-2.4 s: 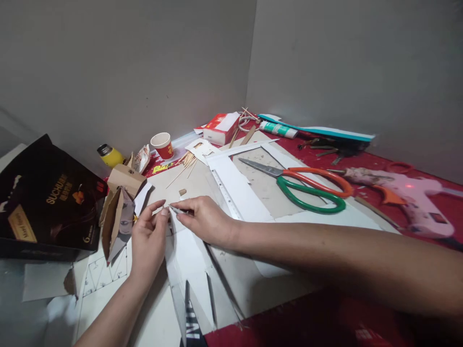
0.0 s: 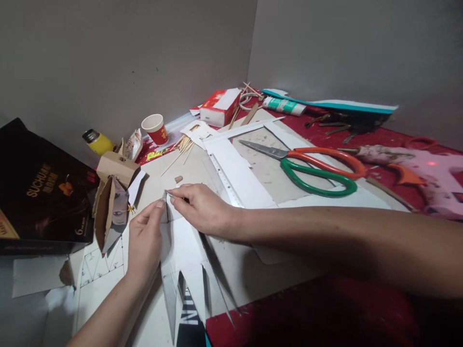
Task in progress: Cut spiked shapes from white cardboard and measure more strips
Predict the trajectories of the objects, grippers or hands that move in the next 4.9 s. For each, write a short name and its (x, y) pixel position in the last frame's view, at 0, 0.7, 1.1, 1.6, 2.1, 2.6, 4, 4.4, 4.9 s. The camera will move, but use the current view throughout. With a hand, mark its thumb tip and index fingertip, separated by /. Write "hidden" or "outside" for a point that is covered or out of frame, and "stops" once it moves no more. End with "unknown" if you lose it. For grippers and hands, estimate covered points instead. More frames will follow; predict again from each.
spiked white cardboard cutout: (184, 247) (185, 249) (186, 249) (183, 236) (187, 178) (194, 190) (190, 190) (153, 159) (140, 208)
left hand: (164, 203)/(172, 207) (166, 205)/(171, 218) (168, 205)/(176, 214) (162, 198)/(173, 201) (161, 213)/(148, 201) (174, 233)/(187, 219) (168, 210)/(171, 205) (145, 201)/(144, 193) (134, 202)/(134, 193)
right hand: (173, 199)/(169, 212) (169, 196)/(182, 210) (168, 196)/(183, 212) (166, 186)/(169, 197) (196, 119)/(198, 139) (186, 135)/(188, 149) (190, 140)/(196, 156) (195, 136)/(197, 148) (163, 190)/(165, 183)

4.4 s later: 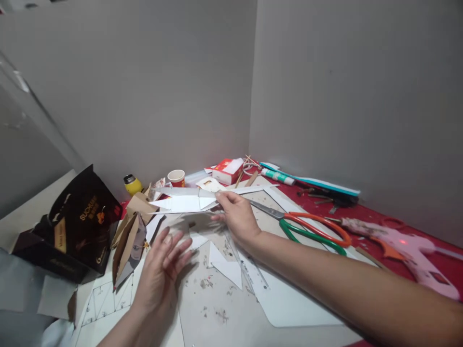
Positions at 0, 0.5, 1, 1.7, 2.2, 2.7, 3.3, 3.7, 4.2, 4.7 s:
spiked white cardboard cutout: (182, 202) (165, 240) (192, 265) (193, 266) (198, 280) (188, 264) (187, 263) (188, 262) (189, 262) (193, 268)
left hand: (172, 234)/(169, 228) (163, 234)/(162, 227) (188, 247)/(194, 244) (188, 248)/(193, 241) (192, 253)/(197, 246) (184, 245)/(188, 240) (185, 245)/(186, 244) (186, 248)/(188, 244) (185, 249)/(187, 243) (190, 253)/(195, 249)
right hand: (214, 192)/(215, 200) (189, 227)/(189, 222) (196, 241)/(209, 248) (199, 245)/(211, 255) (199, 254)/(205, 261) (192, 251)/(204, 258) (199, 265)/(205, 271) (208, 270)/(208, 275) (201, 260)/(207, 267) (203, 261)/(208, 268)

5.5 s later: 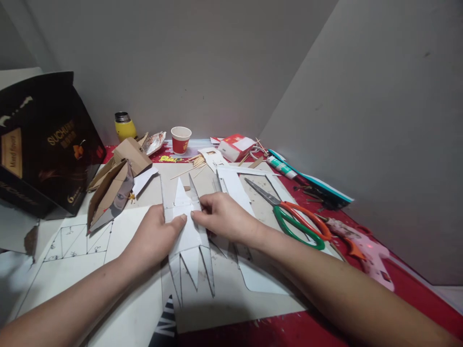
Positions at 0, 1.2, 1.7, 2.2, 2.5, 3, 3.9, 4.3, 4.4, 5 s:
spiked white cardboard cutout: (187, 231) (196, 252) (202, 263) (202, 270) (208, 278) (214, 291) (213, 287) (209, 285) (210, 286) (207, 277)
left hand: (188, 214)/(190, 210) (182, 193)/(184, 184) (186, 196)/(190, 187) (182, 203)/(185, 191) (182, 204)/(185, 190) (182, 210)/(185, 195) (190, 204)/(188, 202) (186, 201)/(184, 202) (185, 202)/(186, 203) (181, 199)/(183, 202)
right hand: (194, 216)/(203, 221) (194, 195)/(197, 216) (192, 202)/(191, 199) (195, 207)/(200, 217) (198, 208)/(203, 219) (205, 213)/(220, 230) (203, 214)/(219, 225) (189, 213)/(202, 220) (188, 212)/(202, 220) (182, 220)/(199, 231)

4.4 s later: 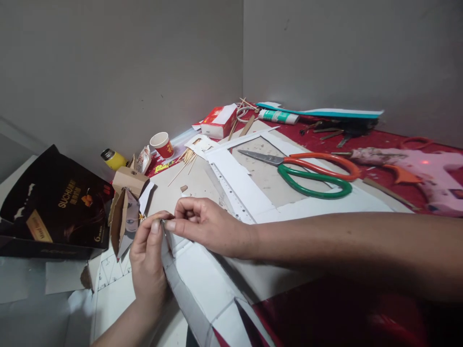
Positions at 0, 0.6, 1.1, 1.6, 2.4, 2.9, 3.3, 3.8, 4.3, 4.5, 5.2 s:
spiked white cardboard cutout: (200, 285) (196, 278) (185, 265) (176, 252) (138, 234) (135, 231) (138, 238) (150, 243) (157, 241) (156, 234) (146, 204)
left hand: (158, 220)/(167, 216) (153, 219)/(161, 218) (144, 215)/(152, 215) (136, 208)/(141, 209) (91, 209)/(97, 209) (88, 209)/(94, 209) (106, 204)/(111, 204) (124, 204)/(129, 206) (132, 202)/(138, 203) (130, 201)/(135, 198) (105, 205)/(115, 207)
right hand: (164, 227)/(183, 227) (161, 236)/(184, 237) (177, 233)/(179, 245) (171, 233)/(164, 237) (168, 265)/(149, 227) (171, 256)/(158, 235) (175, 266)/(152, 249) (180, 275)/(155, 276) (182, 276)/(173, 276) (182, 263)/(165, 265) (176, 192)/(171, 184)

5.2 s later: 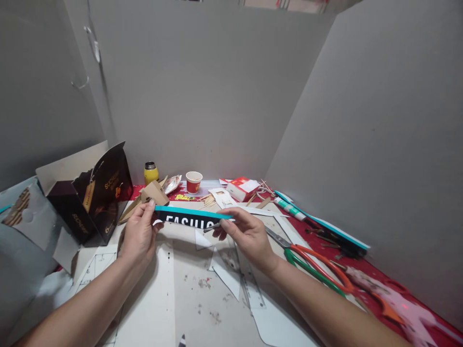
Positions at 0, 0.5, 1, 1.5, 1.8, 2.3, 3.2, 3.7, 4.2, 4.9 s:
spiked white cardboard cutout: (188, 218) (189, 214) (188, 213) (200, 214) (206, 233) (194, 267) (201, 287) (204, 285) (199, 292) (195, 284)
left hand: (156, 200)/(155, 206) (160, 201)/(161, 204) (159, 198)/(159, 207) (171, 220)/(173, 214) (172, 216)/(177, 215) (201, 239)/(202, 230) (198, 241)/(209, 231) (202, 244)/(210, 232) (202, 243)/(202, 237) (195, 237)/(194, 233)
right hand: (220, 221)/(217, 214) (223, 211)/(219, 217) (221, 211)/(219, 213) (233, 199)/(227, 198) (232, 206)/(229, 204) (212, 235)/(205, 215) (207, 242)/(201, 243) (206, 244)/(202, 248) (203, 247)/(202, 248) (204, 244)/(198, 248)

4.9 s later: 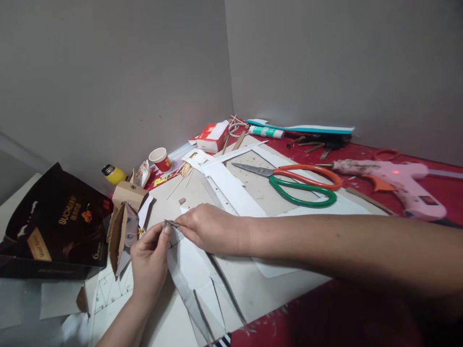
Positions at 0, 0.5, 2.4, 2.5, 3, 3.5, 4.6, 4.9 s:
spiked white cardboard cutout: (192, 267) (193, 268) (169, 291) stops
clear plastic ruler: (221, 196) (221, 196) (235, 188) (261, 189) (300, 208) (266, 243) (227, 222) (225, 220)
white cardboard sheet with rectangular cut-out: (269, 214) (269, 214) (269, 214) (269, 214) (263, 216) (285, 256) (283, 251) (284, 249)
left hand: (170, 228)/(170, 223) (173, 228)/(167, 216) (153, 228)/(147, 220) (166, 210)/(160, 204) (212, 167)/(210, 168) (209, 197)/(201, 195) (217, 202)/(206, 192) (217, 199)/(205, 190)
right hand: (180, 230)/(179, 236) (182, 231)/(183, 236) (238, 196)/(233, 179) (254, 179)/(248, 164) (296, 185)/(277, 166) (251, 224)/(252, 215) (311, 195)/(313, 190) (305, 192)/(302, 187)

